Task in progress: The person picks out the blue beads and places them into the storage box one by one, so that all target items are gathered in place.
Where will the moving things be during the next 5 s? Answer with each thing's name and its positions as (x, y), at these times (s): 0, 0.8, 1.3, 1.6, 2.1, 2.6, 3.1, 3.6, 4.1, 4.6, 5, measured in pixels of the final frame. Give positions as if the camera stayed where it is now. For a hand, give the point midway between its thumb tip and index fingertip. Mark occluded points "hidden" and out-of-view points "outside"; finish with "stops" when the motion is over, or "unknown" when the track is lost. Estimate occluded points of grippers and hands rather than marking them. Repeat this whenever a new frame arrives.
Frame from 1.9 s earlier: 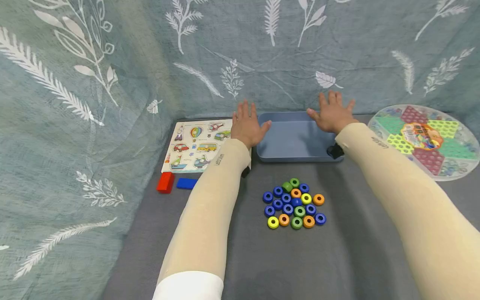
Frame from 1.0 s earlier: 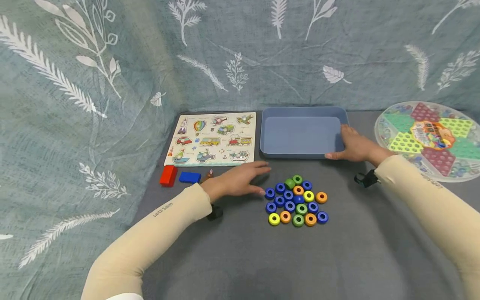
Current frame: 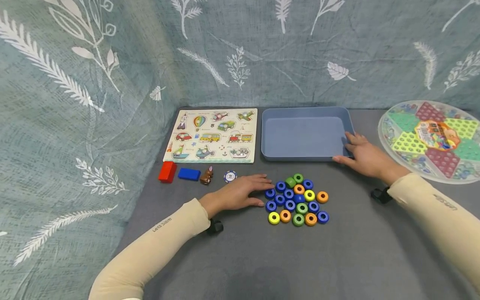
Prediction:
blue bead: (307, 184) (307, 184) (307, 184) (307, 184) (307, 184) (307, 184) (307, 184) (307, 184) (321, 155) (331, 144) (331, 144)
right hand: (327, 152) (328, 152) (328, 152) (328, 153) (328, 153) (326, 153) (300, 183) (296, 185) (308, 158) (322, 137) (312, 160)

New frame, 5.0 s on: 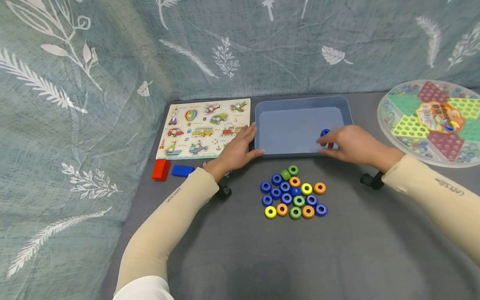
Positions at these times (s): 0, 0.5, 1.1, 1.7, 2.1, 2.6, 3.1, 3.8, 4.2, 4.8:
blue bead: (321, 209) (322, 211) (321, 178) (306, 139) stops
blue bead: (311, 200) (311, 200) (311, 200) (311, 200) (311, 200) (309, 197) (307, 195) (326, 121) (296, 129) (296, 129)
right hand: (307, 151) (305, 212) (305, 180) (296, 132) (294, 192) (293, 208) (292, 195) (311, 122) (303, 144) (282, 193)

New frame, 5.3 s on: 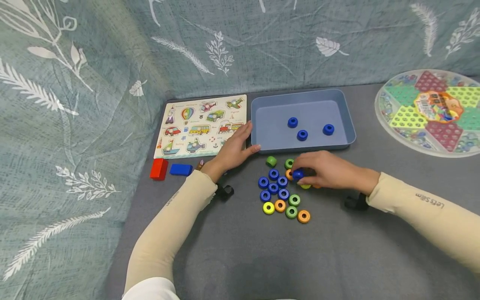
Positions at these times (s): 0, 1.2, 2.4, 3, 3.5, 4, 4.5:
blue bead: (298, 174) (317, 125) (328, 114) stops
blue bead: (282, 182) (282, 182) (281, 176) (315, 126) (311, 127) (318, 128) (318, 128)
right hand: (283, 178) (302, 118) (268, 176) (300, 129) (301, 122) (278, 171) (262, 198)

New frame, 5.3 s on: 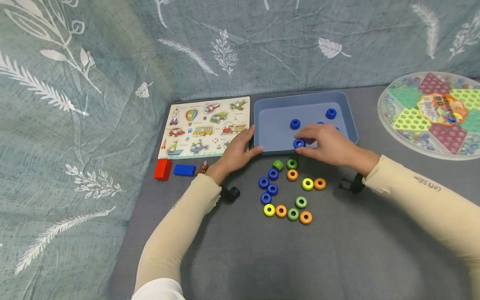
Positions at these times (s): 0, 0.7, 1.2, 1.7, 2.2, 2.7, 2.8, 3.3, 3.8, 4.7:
blue bead: (299, 143) (317, 122) (320, 112) stops
blue bead: (272, 189) (272, 189) (272, 189) (277, 172) (305, 131) (307, 122) (307, 122) (304, 125) stops
blue bead: (273, 174) (273, 174) (273, 174) (273, 174) (273, 174) (273, 174) (273, 174) (273, 174) (268, 173) (300, 130)
right hand: (284, 145) (292, 129) (262, 189) (263, 174) (290, 134) (293, 124) (293, 123) (280, 152) (255, 174) (284, 134)

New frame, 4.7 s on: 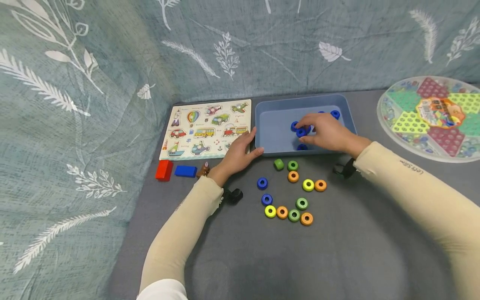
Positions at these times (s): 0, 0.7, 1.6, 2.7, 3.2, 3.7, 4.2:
blue bead: (301, 132) (312, 126) (327, 145) stops
blue bead: (262, 183) (262, 183) (262, 182) (304, 128) (309, 124) (313, 135) (316, 145)
right hand: (285, 136) (297, 128) (252, 183) (288, 132) (296, 128) (291, 139) (259, 194)

